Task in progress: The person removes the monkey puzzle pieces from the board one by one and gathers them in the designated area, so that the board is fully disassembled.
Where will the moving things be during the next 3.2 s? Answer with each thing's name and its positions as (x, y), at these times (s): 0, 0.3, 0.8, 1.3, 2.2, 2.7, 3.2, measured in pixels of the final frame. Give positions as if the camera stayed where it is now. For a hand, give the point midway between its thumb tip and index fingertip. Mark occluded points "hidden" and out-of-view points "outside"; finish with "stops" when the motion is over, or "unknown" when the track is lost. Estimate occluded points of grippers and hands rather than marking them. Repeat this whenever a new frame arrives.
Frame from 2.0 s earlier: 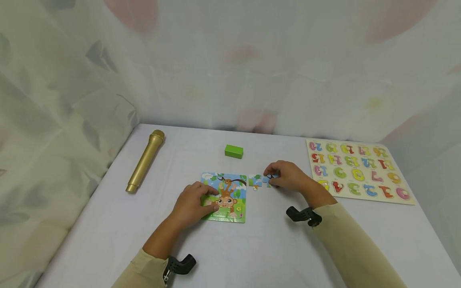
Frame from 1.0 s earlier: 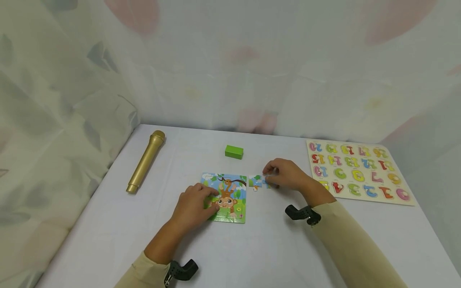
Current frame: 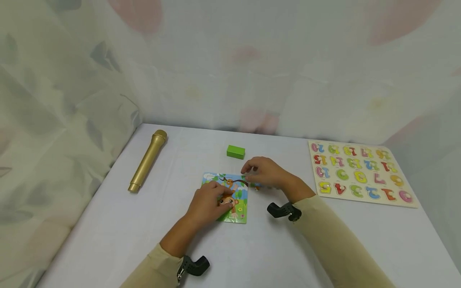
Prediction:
right hand: (238, 177) (233, 178) (229, 182) (227, 188) (228, 187) (229, 180) (237, 177)

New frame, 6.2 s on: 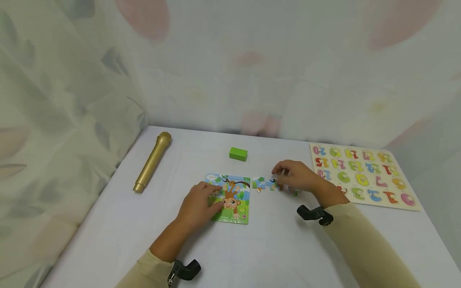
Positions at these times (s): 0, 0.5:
left hand: (217, 197) (203, 194)
right hand: (271, 177) (249, 180)

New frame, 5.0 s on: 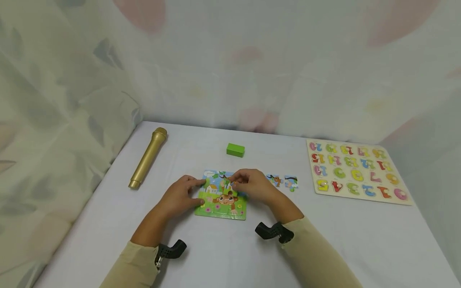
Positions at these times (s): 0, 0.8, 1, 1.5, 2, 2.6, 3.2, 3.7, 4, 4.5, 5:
puzzle piece with small house: (228, 186) (251, 193) (254, 193) (255, 195) (255, 195) (254, 195) (254, 195) hidden hidden hidden hidden
left hand: (199, 192) (199, 192) (199, 192) (199, 192) (199, 192) (200, 192) (206, 193) (213, 193) stops
right hand: (226, 185) (247, 189) (250, 191) (250, 193) (250, 193) (250, 193) (251, 189) (232, 184) (223, 184) stops

